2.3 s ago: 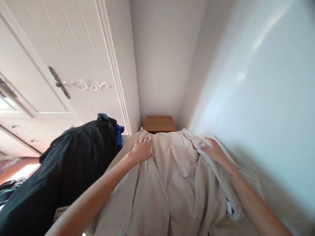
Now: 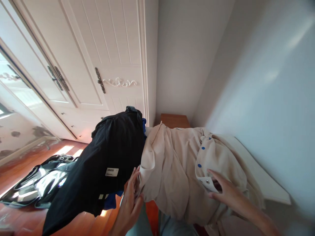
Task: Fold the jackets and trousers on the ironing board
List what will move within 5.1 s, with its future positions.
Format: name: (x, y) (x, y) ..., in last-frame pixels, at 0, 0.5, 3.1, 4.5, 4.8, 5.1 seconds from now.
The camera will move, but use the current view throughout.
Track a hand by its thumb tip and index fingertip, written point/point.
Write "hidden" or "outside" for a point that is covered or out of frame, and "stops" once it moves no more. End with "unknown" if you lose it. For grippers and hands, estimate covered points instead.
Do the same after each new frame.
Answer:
left hand: (139, 190)/(140, 174) (137, 173)/(135, 171) (166, 154)/(161, 149) unknown
right hand: (211, 192)/(204, 172) (261, 180)/(266, 186) (190, 134)/(189, 131) (209, 219)/(200, 192) (214, 207)/(203, 188) (233, 195)/(226, 189)

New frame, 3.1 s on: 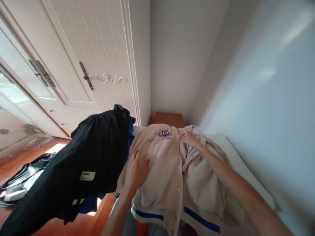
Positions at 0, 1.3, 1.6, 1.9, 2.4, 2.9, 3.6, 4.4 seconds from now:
beige jacket with blue trim: (175, 174) (171, 173) (172, 172) (173, 175) (176, 178) (178, 184) (179, 194) (179, 196)
right hand: (178, 135)/(178, 132) (188, 227)/(180, 198) (195, 214)/(185, 193) (212, 204)/(207, 196) (216, 224)/(211, 224) (170, 221)/(173, 192) outside outside/(189, 219)

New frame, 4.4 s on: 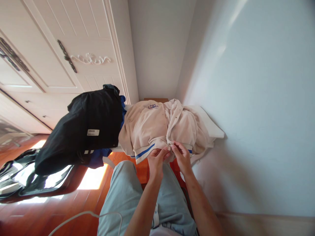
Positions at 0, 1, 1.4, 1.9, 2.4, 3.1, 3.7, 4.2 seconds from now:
left hand: (168, 147)/(166, 149) (168, 146)/(168, 148) (166, 143)/(165, 148) (167, 146)/(163, 147) (167, 148)/(167, 151) (170, 149)/(171, 155) (165, 147)/(166, 153) (167, 150)/(167, 156)
right hand: (172, 145)/(170, 143) (171, 146)/(168, 143) (169, 148)/(164, 143) (167, 157)/(162, 152) (171, 148)/(171, 144) (171, 148)/(169, 146) (171, 161)/(168, 160) (172, 158)/(170, 157)

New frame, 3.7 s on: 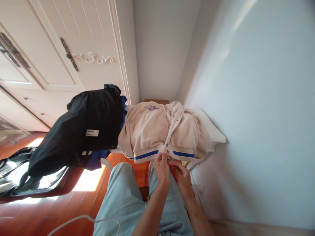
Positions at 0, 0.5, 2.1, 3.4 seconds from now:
left hand: (166, 151)/(167, 156) (168, 154)/(169, 160) (170, 158)/(169, 163) (167, 153)/(166, 153)
right hand: (172, 166)/(169, 164) (173, 162)/(171, 161) (166, 143)/(170, 141) (173, 150)/(173, 146)

